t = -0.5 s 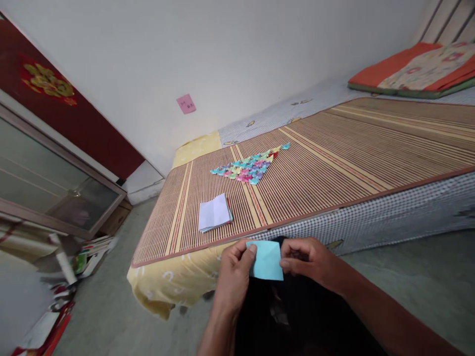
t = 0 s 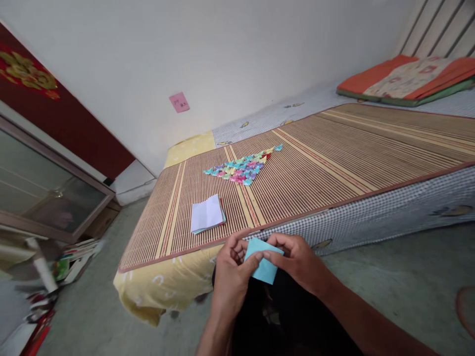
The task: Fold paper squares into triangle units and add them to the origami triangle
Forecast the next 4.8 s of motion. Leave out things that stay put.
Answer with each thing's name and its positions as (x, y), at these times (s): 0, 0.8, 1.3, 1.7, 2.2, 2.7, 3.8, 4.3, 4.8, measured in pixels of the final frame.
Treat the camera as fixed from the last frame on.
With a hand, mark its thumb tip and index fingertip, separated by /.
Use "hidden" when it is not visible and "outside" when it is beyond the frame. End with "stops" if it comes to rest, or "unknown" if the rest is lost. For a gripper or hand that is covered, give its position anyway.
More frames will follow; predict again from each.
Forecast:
light blue origami paper: (264, 260) (262, 250) (263, 253) (263, 252) (266, 252) (264, 252) (265, 254) (267, 254) (269, 254)
left hand: (265, 252)/(253, 234) (271, 255)/(269, 249) (272, 255)/(273, 252) (272, 255)/(274, 252) (273, 255)/(273, 248) (270, 255)/(272, 249) (270, 257)/(273, 249) (274, 259)/(276, 257) (276, 260)/(278, 257)
right hand: (262, 251)/(271, 259) (265, 246)/(272, 253) (278, 246)/(272, 246) (279, 257)/(277, 256) (280, 250)/(268, 239) (277, 254)/(268, 240) (279, 261)/(270, 245) (279, 260)/(271, 244) (281, 264)/(272, 245)

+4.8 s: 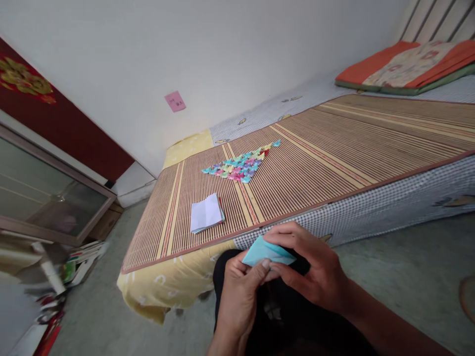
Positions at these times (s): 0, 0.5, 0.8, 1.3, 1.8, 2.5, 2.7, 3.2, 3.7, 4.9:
light blue origami paper: (266, 252) (267, 252) (266, 252) (260, 249) (258, 246) (258, 261) (241, 250) (244, 251) (249, 253) (258, 273)
left hand: (273, 257)/(276, 255) (276, 260)/(279, 255) (274, 257)/(276, 254) (260, 253)/(260, 240) (269, 255)/(259, 247) (260, 252)/(270, 254) (243, 241)/(251, 240) (249, 247)/(255, 253) (250, 246)/(259, 257) (262, 260)/(255, 252)
right hand: (277, 261)/(267, 243) (276, 257)/(267, 242) (275, 255)/(275, 260) (277, 260)/(264, 259) (274, 242)/(269, 230) (255, 242)/(258, 245) (270, 227)/(267, 230) (265, 244)/(264, 251) (268, 243)/(265, 252) (269, 257)/(268, 254)

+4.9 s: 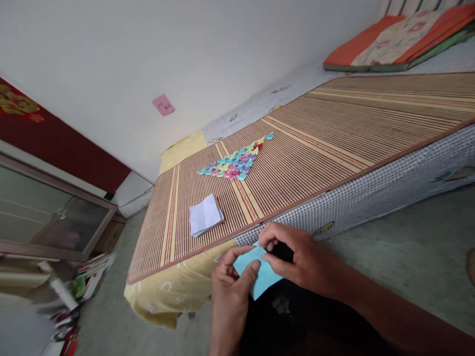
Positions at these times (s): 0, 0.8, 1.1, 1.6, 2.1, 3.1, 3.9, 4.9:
light blue origami paper: (259, 272) (253, 270) (255, 272) (259, 276) (263, 283) (265, 282) (270, 270) (274, 273)
left hand: (262, 258)/(255, 250) (247, 255)/(247, 254) (246, 254)/(251, 255) (251, 255)/(252, 262) (252, 256)/(253, 264) (256, 255)/(255, 262) (263, 260)/(261, 264) (270, 263)/(269, 262)
right hand: (269, 254)/(267, 252) (262, 256)/(260, 252) (262, 256)/(268, 264) (262, 254)/(270, 266) (260, 255)/(270, 264) (259, 252)/(267, 262) (270, 238)/(271, 249) (267, 240)/(272, 251)

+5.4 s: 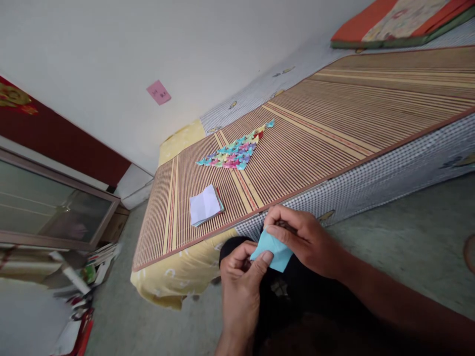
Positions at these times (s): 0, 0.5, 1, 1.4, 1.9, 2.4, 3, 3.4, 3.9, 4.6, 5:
light blue origami paper: (272, 250) (280, 270) (268, 254) (270, 256) (276, 249) (256, 234) (261, 231) (262, 242) stops
left hand: (270, 251)/(269, 262) (275, 248)/(268, 260) (261, 241)/(257, 249) (262, 244)/(260, 250) (270, 245)/(266, 256) (252, 235)/(252, 244) (257, 238)/(259, 245) (251, 236)/(256, 237) (262, 241)/(259, 245) (266, 242)/(268, 243) (268, 246)/(267, 250)
right hand: (267, 226)/(272, 236) (263, 241)/(269, 247) (260, 249)/(276, 248) (264, 237)/(289, 248) (274, 216)/(271, 221) (256, 244)/(254, 244) (258, 235)/(260, 237) (261, 246)/(263, 248) (266, 243)/(279, 248) (266, 236)/(273, 240) (266, 239)/(274, 248)

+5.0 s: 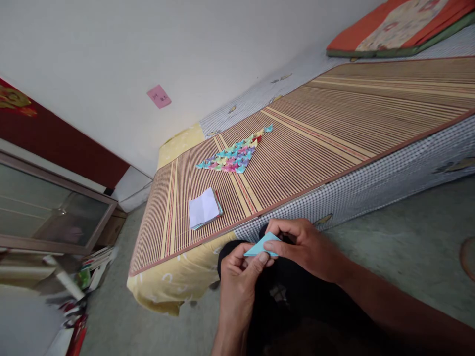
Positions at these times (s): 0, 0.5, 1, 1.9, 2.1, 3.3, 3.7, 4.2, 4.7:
left hand: (266, 250)/(266, 254) (259, 255)/(262, 258) (257, 249)/(258, 255) (256, 249)/(257, 258) (258, 250)/(259, 259) (247, 245)/(246, 245) (277, 259)/(262, 262) (264, 249)/(262, 257) (263, 249)/(262, 251)
right hand: (265, 243)/(273, 252) (263, 246)/(270, 254) (262, 242)/(271, 253) (261, 239)/(269, 248) (261, 240)/(270, 248) (262, 242)/(271, 246) (263, 255)/(268, 253) (262, 245)/(264, 233) (262, 242)/(278, 253)

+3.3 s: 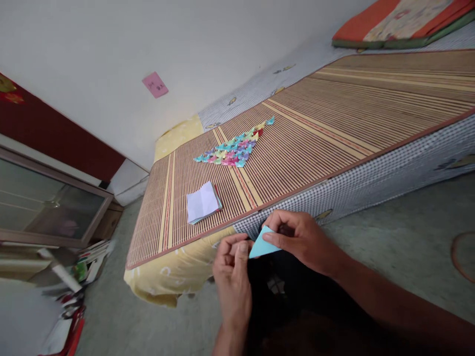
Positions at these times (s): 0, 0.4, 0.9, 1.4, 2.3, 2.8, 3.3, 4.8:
light blue origami paper: (263, 243) (266, 250) (258, 241) (257, 244) (259, 239) (261, 234) (254, 242) (255, 249)
left hand: (247, 240)/(247, 239) (279, 254)/(263, 256) (265, 244)/(262, 252) (265, 244)/(263, 246) (261, 242)/(261, 251) (247, 239)/(262, 245) (257, 241)/(257, 252) (247, 238)/(248, 251)
right hand: (263, 237)/(273, 241) (264, 249)/(269, 248) (264, 240)/(265, 228) (263, 237)/(280, 248) (260, 227)/(268, 237) (262, 224)/(268, 233) (258, 232)/(265, 242) (262, 233)/(277, 262)

